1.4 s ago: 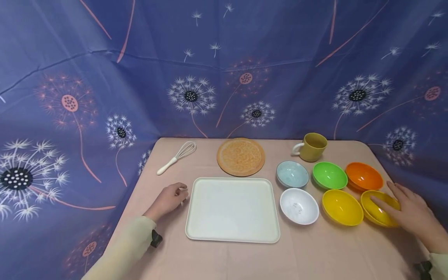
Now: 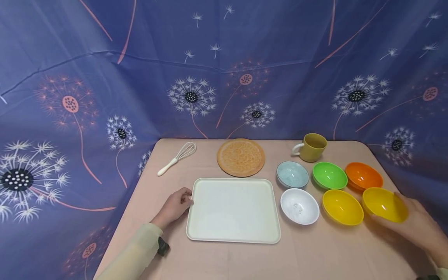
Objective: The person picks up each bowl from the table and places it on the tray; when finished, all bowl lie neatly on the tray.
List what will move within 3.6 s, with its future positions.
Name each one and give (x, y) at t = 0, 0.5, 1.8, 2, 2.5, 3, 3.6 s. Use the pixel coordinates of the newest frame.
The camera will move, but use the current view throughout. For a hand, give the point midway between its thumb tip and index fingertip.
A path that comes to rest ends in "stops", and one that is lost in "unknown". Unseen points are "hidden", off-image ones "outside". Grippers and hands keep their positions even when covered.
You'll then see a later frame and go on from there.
yellow bowl: (386, 206) (386, 198) (295, 172) (279, 173) (239, 178) (215, 183) (204, 183)
right hand: (391, 205) (387, 201) (301, 171) (285, 172) (244, 177) (219, 182) (207, 182)

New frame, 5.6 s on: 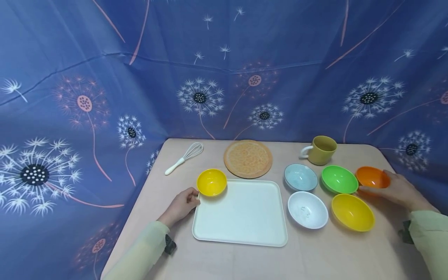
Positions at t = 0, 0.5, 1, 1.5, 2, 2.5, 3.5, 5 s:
orange bowl: hidden hidden (384, 174) (379, 172) (366, 169) (332, 170) (242, 202) (201, 224)

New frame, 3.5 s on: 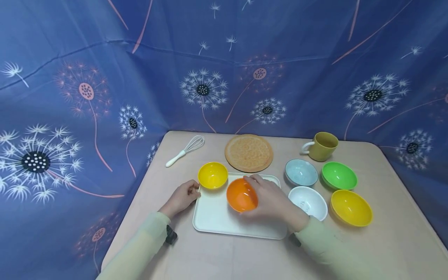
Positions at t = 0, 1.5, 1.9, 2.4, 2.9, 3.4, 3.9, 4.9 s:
orange bowl: (244, 196) (202, 217) stops
right hand: (246, 197) (203, 219) (209, 217) (260, 207) (335, 201) (361, 206) (360, 207) (358, 201)

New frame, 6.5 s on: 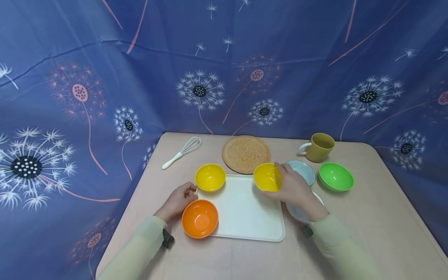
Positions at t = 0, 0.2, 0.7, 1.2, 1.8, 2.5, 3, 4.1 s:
yellow bowl: (270, 178) (259, 180) (243, 180) stops
right hand: (274, 178) (263, 179) (247, 181) (243, 180) (269, 174) (340, 172) (344, 175) (345, 175)

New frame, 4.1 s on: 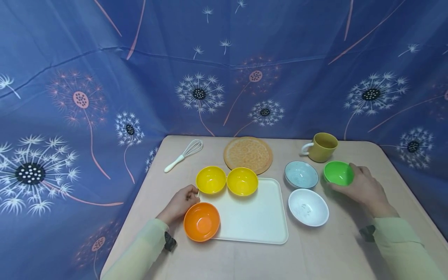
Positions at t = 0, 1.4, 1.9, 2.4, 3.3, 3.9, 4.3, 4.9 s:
green bowl: (340, 174) (297, 188) (271, 204) (251, 217) (238, 221) stops
right hand: (348, 175) (301, 188) (274, 203) (252, 218) (239, 223) (291, 203) (310, 208) (310, 208)

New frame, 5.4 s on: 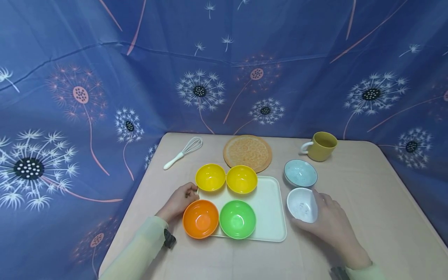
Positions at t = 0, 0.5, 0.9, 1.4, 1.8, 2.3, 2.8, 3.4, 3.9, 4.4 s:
white bowl: (304, 205) (296, 207) (281, 215) (275, 219) stops
right hand: (309, 207) (302, 209) (286, 216) (279, 220) (278, 221) (289, 199) (303, 173) stops

